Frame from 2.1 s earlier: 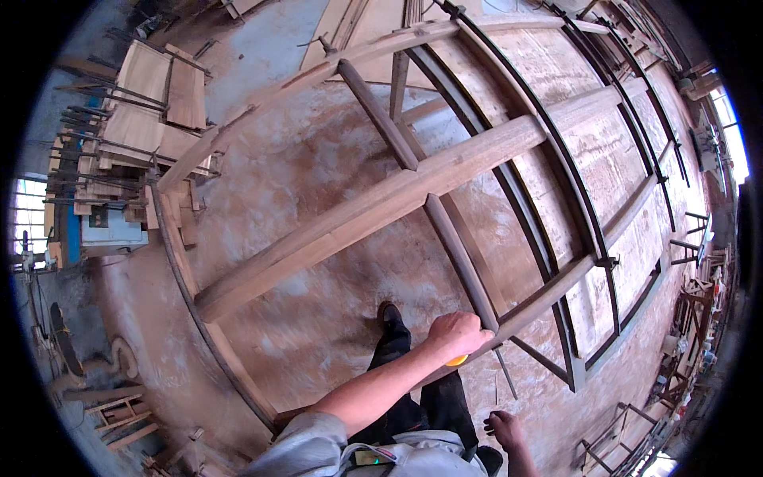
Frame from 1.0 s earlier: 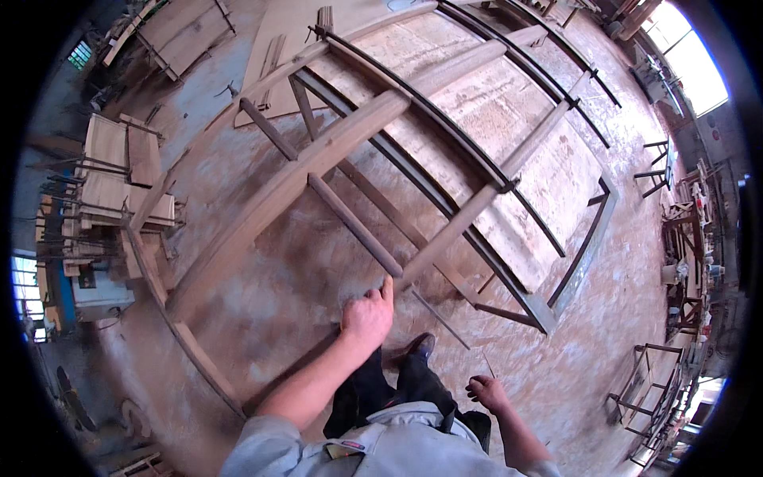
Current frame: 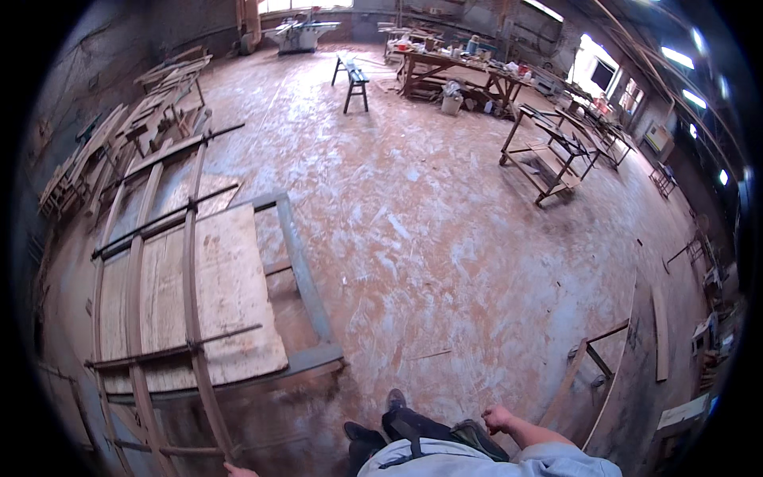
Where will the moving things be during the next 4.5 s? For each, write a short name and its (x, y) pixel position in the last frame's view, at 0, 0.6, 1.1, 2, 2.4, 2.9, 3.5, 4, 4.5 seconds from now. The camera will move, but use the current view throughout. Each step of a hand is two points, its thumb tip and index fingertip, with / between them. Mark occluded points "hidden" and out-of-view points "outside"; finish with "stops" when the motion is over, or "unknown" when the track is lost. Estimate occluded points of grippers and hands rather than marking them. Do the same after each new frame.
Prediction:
yellow tape measure: hidden hidden hidden (357, 193) (352, 139) (349, 98) (368, 99) (356, 67) (349, 63)
left hand: (240, 469)/(231, 467) (342, 376)/(335, 377) (386, 349)/(380, 353) (360, 184)/(355, 191) (364, 171)/(364, 175) (351, 96)/(349, 100) (366, 98)/(366, 102) (352, 66)/(352, 69) (345, 61)/(344, 65)
right hand: (483, 426)/(482, 420) (502, 358)/(504, 359) (507, 297)/(506, 303) (470, 192)/(469, 195) (447, 127)/(447, 130) (436, 115)/(435, 116) (393, 69)/(394, 72) (361, 59)/(361, 61) (352, 60)/(351, 62)

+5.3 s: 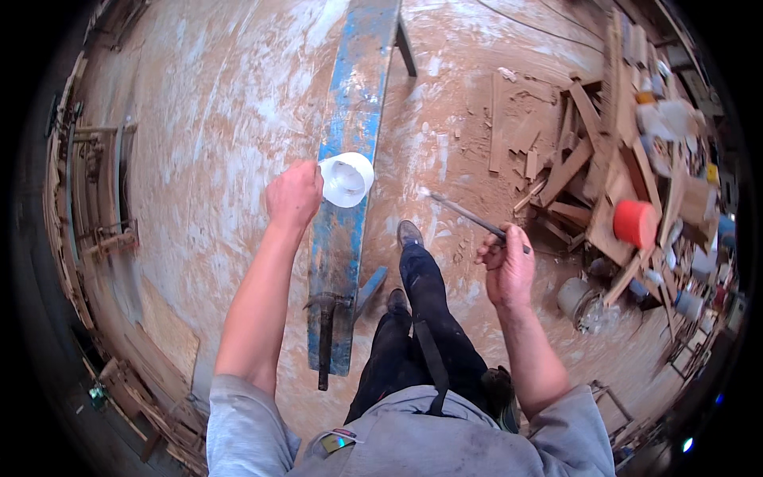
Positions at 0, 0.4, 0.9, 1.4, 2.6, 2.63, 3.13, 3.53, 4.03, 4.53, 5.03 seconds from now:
yellow tape measure: hidden hidden (551, 436) (580, 420) (493, 399) (493, 399) (488, 398) (481, 398) (484, 396) (487, 392) (507, 368)
white plastic cup: (346, 179) (508, 353) (559, 432) (583, 430) (598, 333) stops
thin glue stick applicator: (476, 219) (550, 352) hidden hidden hidden hidden hidden (602, 348) (604, 346) (605, 348) (607, 378)
left hand: (316, 172)/(312, 175) (471, 336)/(482, 328) (569, 424)/(572, 421) (593, 412)/(594, 408) (500, 374)/(490, 375) (499, 375)/(490, 375) (494, 374)/(485, 375) (487, 374)/(479, 375) (490, 372)/(480, 372) (494, 368)/(484, 369) (520, 348)/(509, 349)
right hand: (513, 228)/(500, 227) (554, 360)/(551, 344) (565, 427)/(564, 409) (583, 432)/(582, 413) (606, 331)/(596, 331) (606, 331)/(596, 331) (606, 332)/(595, 336) (599, 325)/(595, 344) (596, 324)/(595, 340) (604, 328)/(595, 341) (600, 377)/(599, 377)

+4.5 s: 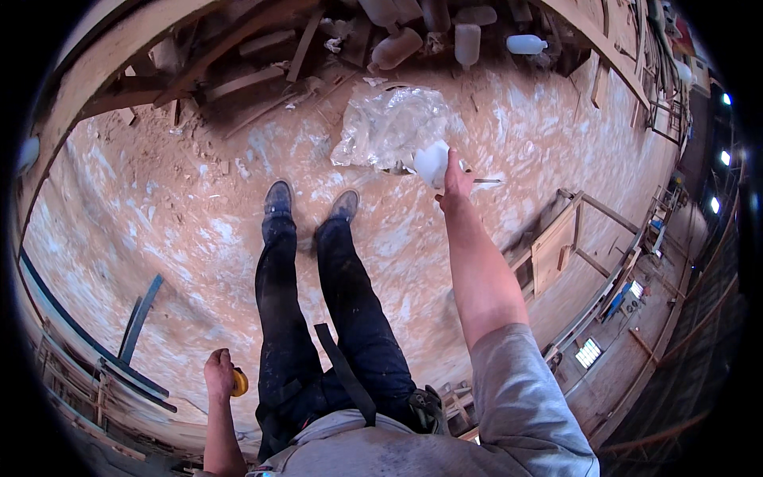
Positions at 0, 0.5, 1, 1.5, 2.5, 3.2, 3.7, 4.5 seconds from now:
yellow tape measure: (238, 382) (223, 353) (342, 303) (590, 169) (682, 90) (677, 83) stops
thin glue stick applicator: (485, 181) (537, 223) (571, 254) (592, 276) hidden hidden hidden hidden
translucent plastic bottle: hidden hidden (700, 97) (700, 97) (698, 87) (691, 78) stops
left hand: (225, 350)/(226, 351) (213, 322)/(213, 324) (353, 256)/(351, 268) (599, 147)/(595, 143) (687, 89)/(685, 68) (681, 79)/(681, 64) stops
right hand: (451, 149)/(464, 174) (502, 246)/(508, 239) (558, 292)/(550, 289) (598, 284)/(589, 282) (695, 91)/(692, 88) (690, 78)/(690, 74) (683, 77)/(682, 69) unknown

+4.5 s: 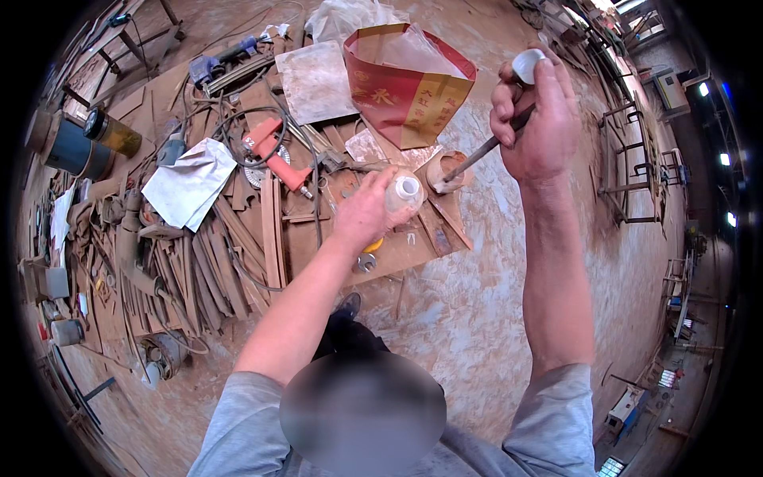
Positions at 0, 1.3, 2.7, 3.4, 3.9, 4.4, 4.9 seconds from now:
yellow tape measure: (373, 244) (376, 245) (391, 244) (377, 247) (377, 247) (373, 242) (370, 242)
white bottle cap: (528, 66) (429, 166) hidden (406, 185) (405, 182) (404, 179) (403, 185)
right hand: (523, 65)/(507, 57) (426, 176)/(425, 155) (418, 198)/(424, 171) (408, 197)/(422, 188) (404, 197)/(422, 186) (407, 195)/(417, 185) (410, 206)/(417, 179)

